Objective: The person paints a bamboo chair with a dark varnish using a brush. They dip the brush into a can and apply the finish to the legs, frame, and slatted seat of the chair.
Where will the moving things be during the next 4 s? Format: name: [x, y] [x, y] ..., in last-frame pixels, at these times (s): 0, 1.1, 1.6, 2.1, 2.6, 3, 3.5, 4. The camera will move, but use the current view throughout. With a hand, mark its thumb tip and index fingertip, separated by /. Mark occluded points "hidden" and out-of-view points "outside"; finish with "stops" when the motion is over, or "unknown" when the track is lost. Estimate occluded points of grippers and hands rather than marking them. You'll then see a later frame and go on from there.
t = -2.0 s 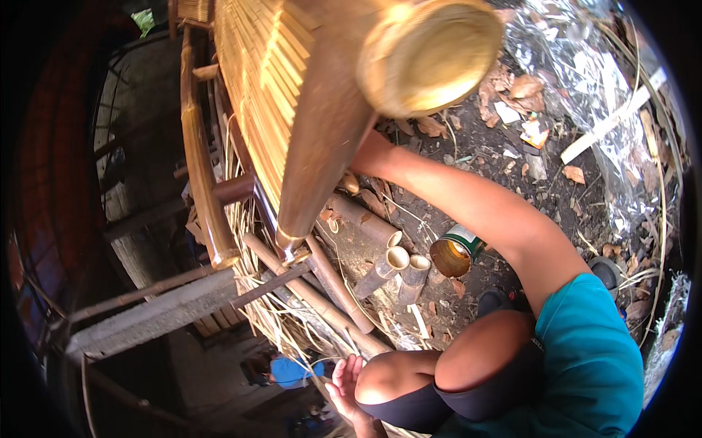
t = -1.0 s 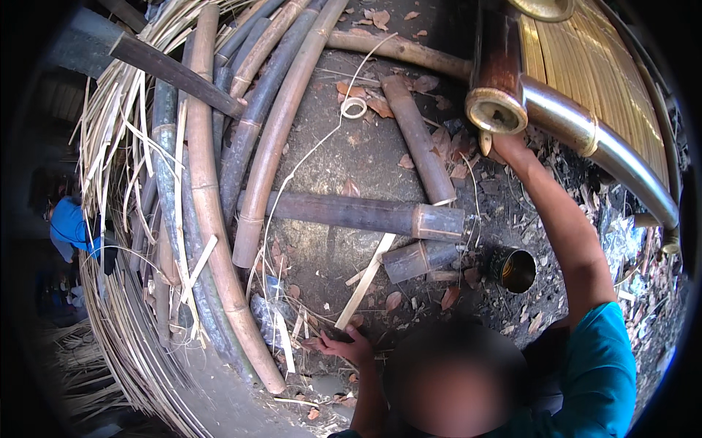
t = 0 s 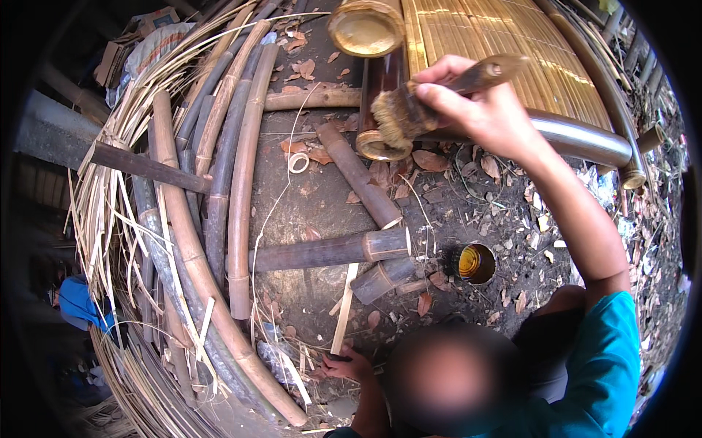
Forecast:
wooden-handled paintbrush: [439, 95] [635, 134] [609, 111] [420, 175] [393, 85] [330, 119] [378, 167] [651, 183]
left hand: [342, 345]/[322, 356] [327, 338]/[306, 352] [333, 351]/[313, 365] [345, 356]/[325, 370] [344, 354]/[325, 367] [344, 352]/[324, 366] [340, 353]/[320, 367] [357, 335]/[323, 347]
right hand: [434, 89]/[431, 84] [629, 123]/[630, 125] [605, 113]/[609, 110] [417, 188]/[408, 175] [373, 98]/[365, 73] [345, 96]/[332, 76] [380, 168]/[377, 151] [642, 177]/[646, 163]

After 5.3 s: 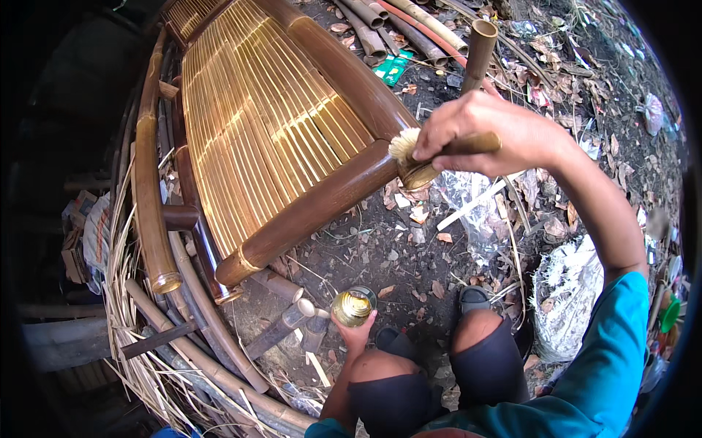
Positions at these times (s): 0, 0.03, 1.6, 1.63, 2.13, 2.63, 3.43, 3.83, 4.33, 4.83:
wooden-handled paintbrush: [439, 147] [446, 155] hidden hidden hidden hidden hidden [446, 52] outside [338, 45]
green varnish can: [354, 307] [351, 311] hidden hidden hidden hidden hidden [40, 335] [187, 256] [205, 361]
right hand: [439, 155]/[427, 146] [449, 170]/[437, 163] unknown

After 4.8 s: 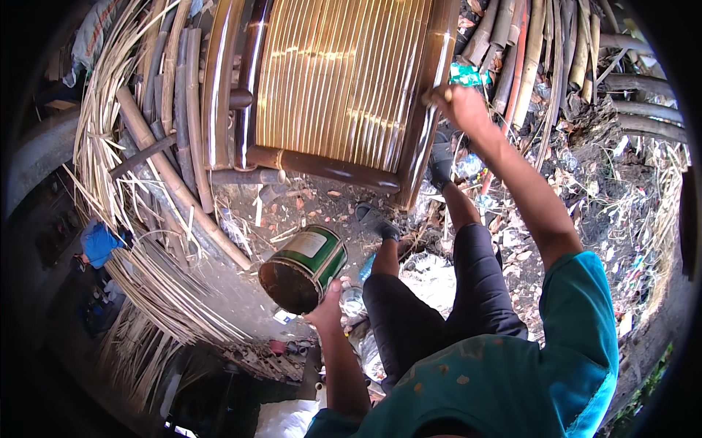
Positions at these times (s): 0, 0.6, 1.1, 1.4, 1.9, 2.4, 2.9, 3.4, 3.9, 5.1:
wooden-handled paintbrush: [438, 96] [392, 121] outside [456, 8] outside [442, 133] [421, 114] [432, 129] [471, 74] [315, 132]
green varnish can: [303, 269] [284, 281] [323, 156] [341, 89] [350, 17] outside [405, 25] [382, 39] [286, 97] [282, 312]
left hand: [331, 279]/[304, 274] [310, 286]/[282, 281] [358, 159]/[316, 169] [376, 92]/[338, 97] [388, 23]/[310, 20] [423, 13]/outside [428, 44]/[387, 14] [405, 57]/[360, 29] [324, 115]/[253, 105] [299, 313]/[296, 306]
right hand: [437, 97]/[439, 98] [407, 121]/[420, 120] outside [464, 9]/outside outside [434, 124]/[429, 126] [417, 111]/[418, 107] [430, 124]/[425, 124] [472, 67]/[467, 69] [315, 142]/[311, 137]

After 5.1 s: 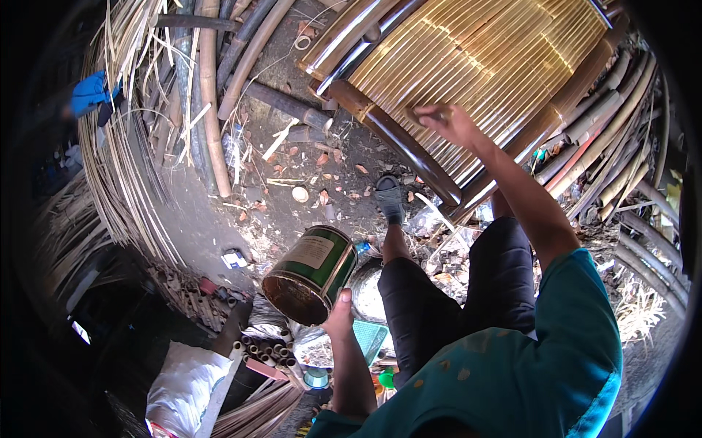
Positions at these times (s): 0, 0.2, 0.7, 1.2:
wooden-handled paintbrush: [428, 113] [412, 96] [457, 183] [555, 204]
green varnish can: [310, 275] [312, 276] [309, 277] [274, 269]
left hand: [340, 286]/[326, 273] [342, 287]/[318, 276] [334, 285]/[318, 276] [318, 287]/[259, 257]
right hand: [424, 121]/[418, 112] [411, 100]/[407, 94] [457, 181]/[461, 178] [559, 206]/[559, 199]

